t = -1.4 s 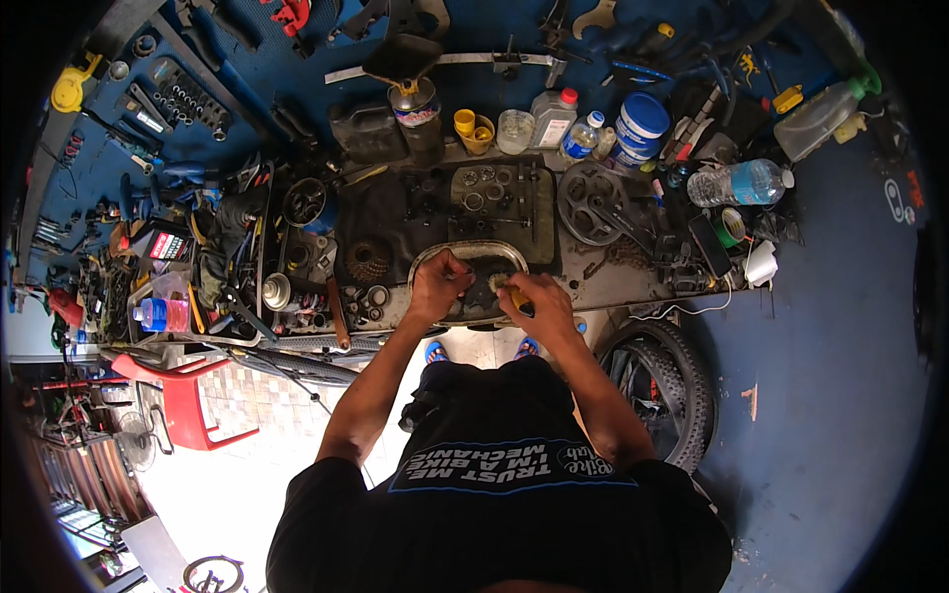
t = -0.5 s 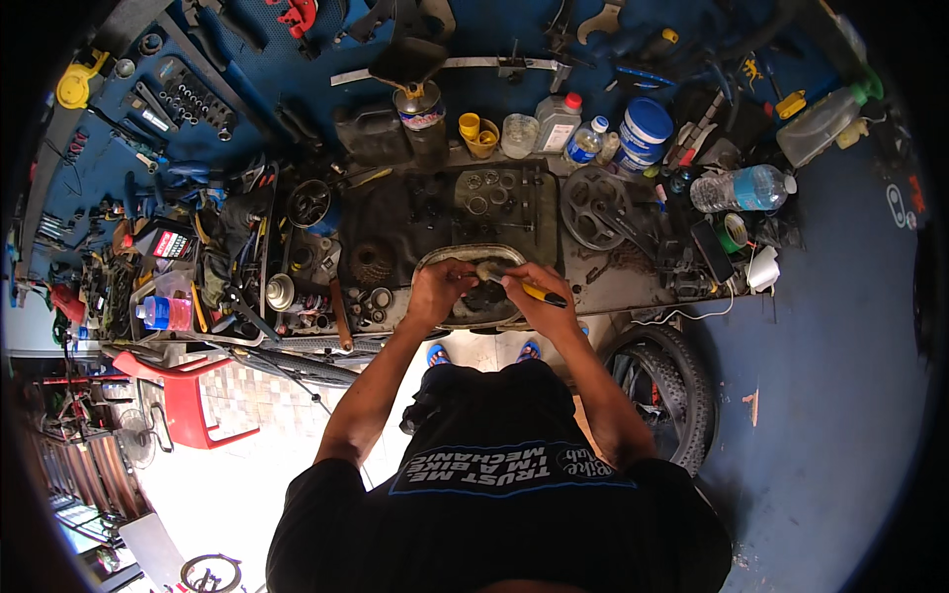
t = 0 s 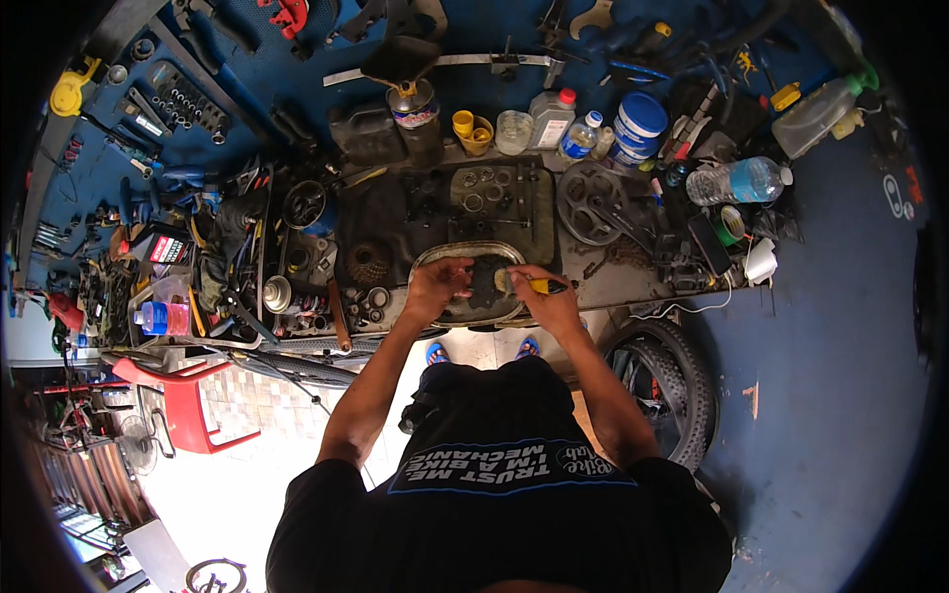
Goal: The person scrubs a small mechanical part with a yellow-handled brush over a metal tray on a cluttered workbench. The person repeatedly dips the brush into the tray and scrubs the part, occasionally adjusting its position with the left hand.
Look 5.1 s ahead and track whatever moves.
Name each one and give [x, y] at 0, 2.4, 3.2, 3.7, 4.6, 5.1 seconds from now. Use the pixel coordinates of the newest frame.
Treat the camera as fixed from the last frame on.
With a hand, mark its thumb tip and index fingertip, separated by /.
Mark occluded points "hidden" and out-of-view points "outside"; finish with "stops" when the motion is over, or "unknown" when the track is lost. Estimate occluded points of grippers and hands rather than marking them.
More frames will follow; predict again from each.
yellow-handled brush: [534, 283] [512, 290] [533, 298] [530, 293] [520, 283] [531, 282]
small dark metal part: [467, 273] [463, 289] [477, 280] [414, 227] hidden hidden
left hand: [466, 277]/[471, 264] [460, 270]/[468, 279] [482, 278]/[479, 269] [415, 226]/[413, 215] [476, 337]/[480, 309] [491, 336]/[486, 292]
right hand: [511, 279]/[511, 270] [496, 285]/[500, 276] [519, 292]/[525, 285] [516, 287]/[523, 279] [502, 278]/[508, 269] [511, 270]/[515, 264]

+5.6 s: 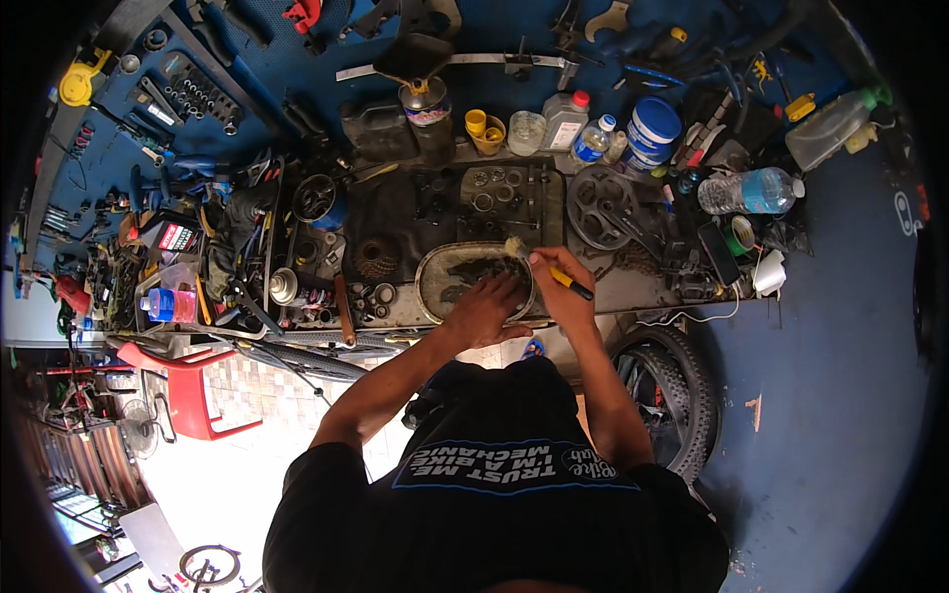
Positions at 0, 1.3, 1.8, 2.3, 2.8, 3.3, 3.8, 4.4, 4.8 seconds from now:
yellow-handled brush: [552, 271] [543, 284] [536, 289] [534, 289] [534, 287] [523, 287] [520, 280] [531, 284] [529, 295]
left hand: [528, 334]/[521, 288] [446, 309]/[461, 299] [450, 309]/[463, 300] [459, 310]/[474, 298] [456, 310]/[470, 301] [462, 278]/[466, 269] [469, 275]/[469, 257] [472, 267]/[473, 253] [493, 267]/[491, 258]
right hand: [532, 256]/[534, 255] [524, 275]/[527, 272] [518, 281]/[525, 276] [517, 281]/[523, 275] [517, 278]/[523, 274] [509, 287]/[519, 278] [499, 274]/[502, 273] [513, 277]/[518, 272] [513, 290]/[521, 282]

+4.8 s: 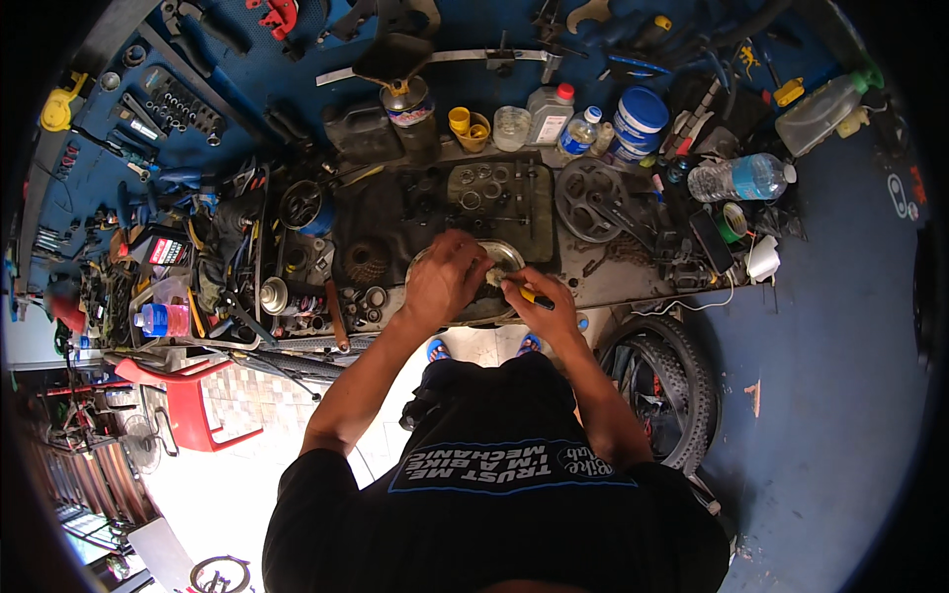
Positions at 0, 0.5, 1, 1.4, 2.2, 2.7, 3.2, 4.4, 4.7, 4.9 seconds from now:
left hand: [483, 266]/[480, 256] [445, 197]/[445, 195] [441, 257]/[441, 245] [441, 316]/[444, 298] [430, 296]/[440, 289] [428, 284]/[438, 272] [430, 307]/[447, 286] [452, 282]/[455, 275] [489, 224]/[491, 219] [498, 210]/[499, 204]

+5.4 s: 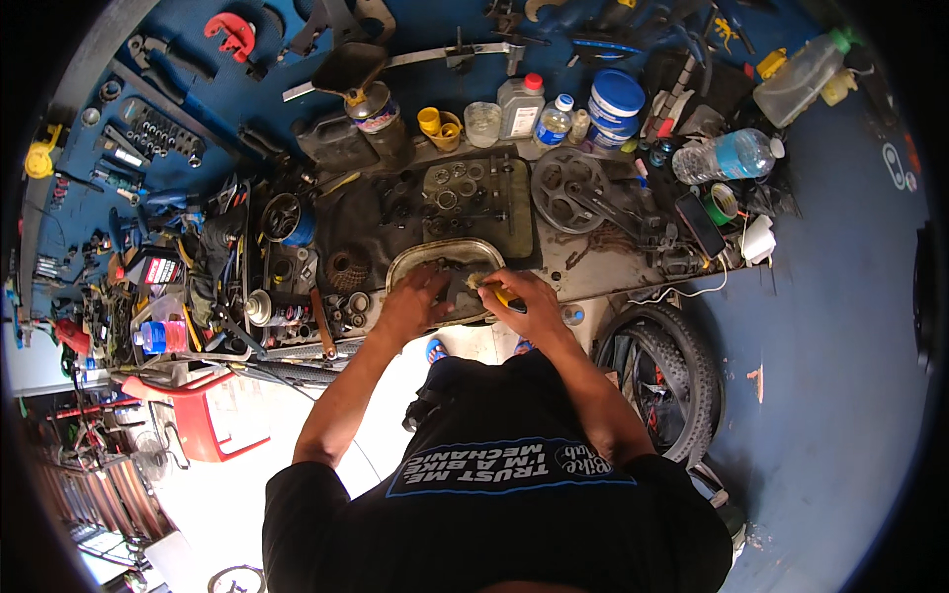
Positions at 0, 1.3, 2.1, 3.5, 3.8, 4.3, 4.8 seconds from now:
left hand: [447, 301]/[450, 275] [415, 303]/[427, 288] [440, 309]/[441, 290] [451, 252]/[453, 241] [471, 209]/[473, 201] [439, 282]/[448, 266] [429, 321]/[449, 307]

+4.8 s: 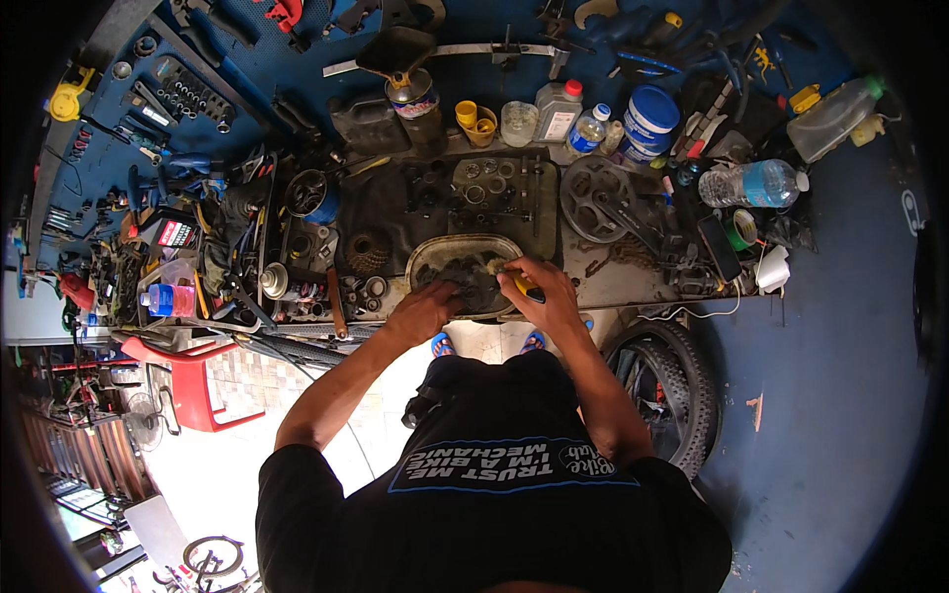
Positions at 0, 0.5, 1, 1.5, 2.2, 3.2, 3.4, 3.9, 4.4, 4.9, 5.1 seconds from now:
yellow-handled brush: [516, 282] [515, 283] [515, 285] [514, 285] [513, 278] [512, 289] [522, 273] [519, 276] [530, 286] [536, 296] [535, 297]
small metal part: hidden hidden hidden [451, 278] [456, 268] [458, 267] [466, 262] [469, 261] hidden hidden hidden
left hand: [442, 314]/[464, 302] [433, 302]/[445, 292] [444, 297]/[453, 285] [453, 284]/[454, 275] [456, 267]/[449, 243] [457, 261]/[458, 251] [463, 263]/[466, 253] [467, 262]/[455, 243] [472, 259]/[474, 250] [453, 197]/[454, 195] [451, 182]/[452, 178]
right hand: [499, 281]/[509, 271] [499, 283]/[508, 271] [501, 282]/[509, 272] [500, 284]/[509, 274] [486, 271]/[490, 270] [491, 278]/[493, 277] [499, 264]/[499, 267] [498, 269]/[502, 264] [513, 279]/[519, 273] [519, 288]/[525, 280] [519, 290]/[527, 281]

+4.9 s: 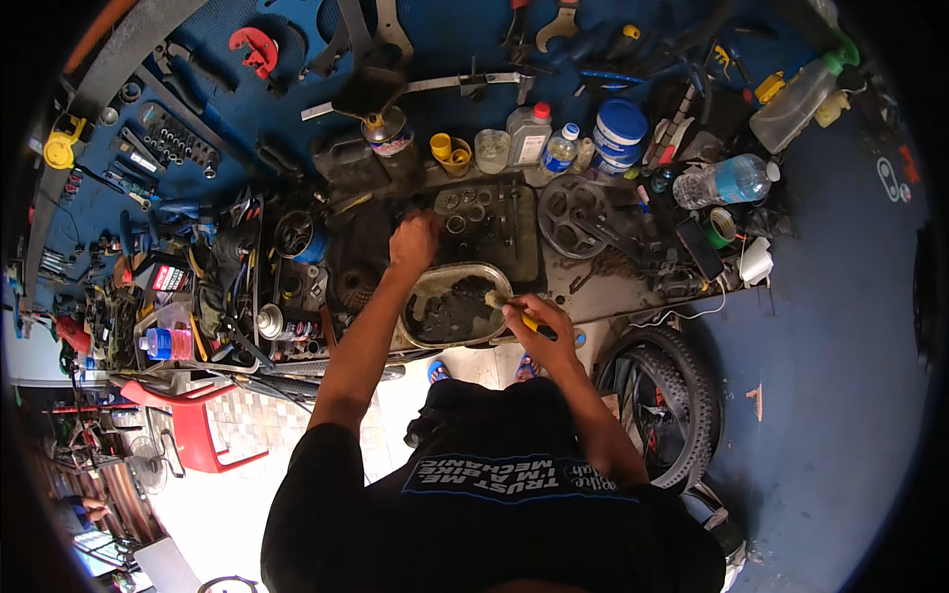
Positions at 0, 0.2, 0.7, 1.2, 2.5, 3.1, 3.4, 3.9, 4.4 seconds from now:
left hand: [434, 228]/[435, 226] [431, 214]/[432, 210] [453, 324]/[447, 303] [498, 333]/[459, 289] [485, 350]/[473, 336] [450, 334]/[460, 315] [437, 338]/[447, 322] [440, 351]/[440, 339] [439, 349]/[450, 337]

